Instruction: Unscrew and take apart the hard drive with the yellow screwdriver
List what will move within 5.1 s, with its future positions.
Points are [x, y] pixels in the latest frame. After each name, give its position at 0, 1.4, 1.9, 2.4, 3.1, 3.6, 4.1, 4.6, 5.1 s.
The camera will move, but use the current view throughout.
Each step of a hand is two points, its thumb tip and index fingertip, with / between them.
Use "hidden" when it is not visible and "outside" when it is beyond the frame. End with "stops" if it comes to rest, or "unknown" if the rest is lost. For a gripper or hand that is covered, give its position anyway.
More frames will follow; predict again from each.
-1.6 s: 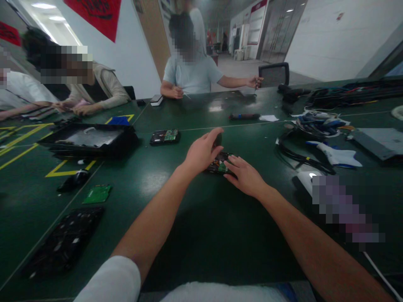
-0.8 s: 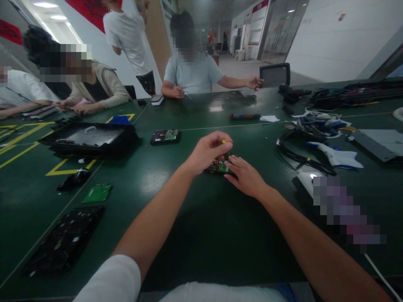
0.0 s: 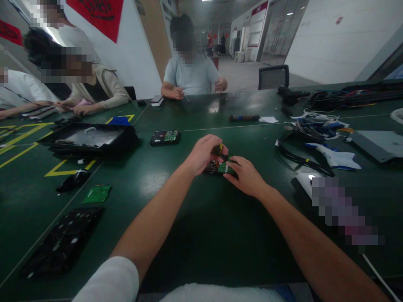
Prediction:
left hand: [223, 139]/[222, 142] [218, 137]/[222, 144] [219, 138]/[223, 145] [221, 139]/[225, 145] [218, 138]/[224, 142] [221, 137]/[225, 148] [224, 141]/[225, 151] stops
right hand: [226, 173]/[225, 164] [226, 174]/[224, 164] [226, 174]/[225, 164] [226, 174]/[225, 164] [228, 169]/[227, 164] [231, 167]/[228, 164] stops

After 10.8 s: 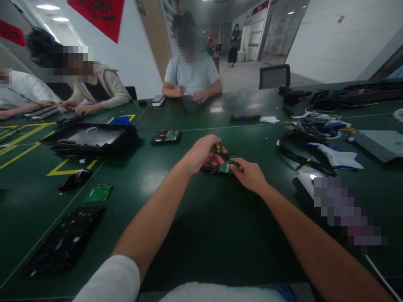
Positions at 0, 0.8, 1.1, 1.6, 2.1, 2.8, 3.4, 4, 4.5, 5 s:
left hand: [221, 138]/[222, 143] [220, 138]/[225, 145] [220, 138]/[223, 145] [220, 137]/[223, 145] [220, 138]/[223, 145] [221, 138]/[226, 147] [220, 136]/[222, 142] [222, 137]/[222, 138] [221, 136]/[227, 134] [228, 145]/[226, 136]
right hand: [233, 165]/[231, 159] [233, 165]/[231, 159] [233, 165]/[232, 159] [233, 165]/[231, 159] [233, 165]/[231, 159] [228, 174]/[229, 162] [228, 169]/[231, 157] [232, 165]/[232, 157] stops

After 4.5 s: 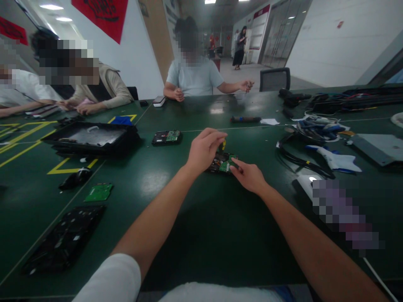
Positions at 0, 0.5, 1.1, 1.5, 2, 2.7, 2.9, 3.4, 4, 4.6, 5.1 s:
left hand: [222, 138]/[228, 136] [228, 146]/[227, 138] [228, 142]/[225, 138] [225, 138]/[222, 136] [223, 140]/[227, 140] [227, 136]/[227, 142] [228, 138]/[229, 145] [225, 139]/[227, 146] [224, 138]/[228, 144] [223, 138]/[228, 142] [226, 140]/[227, 145]

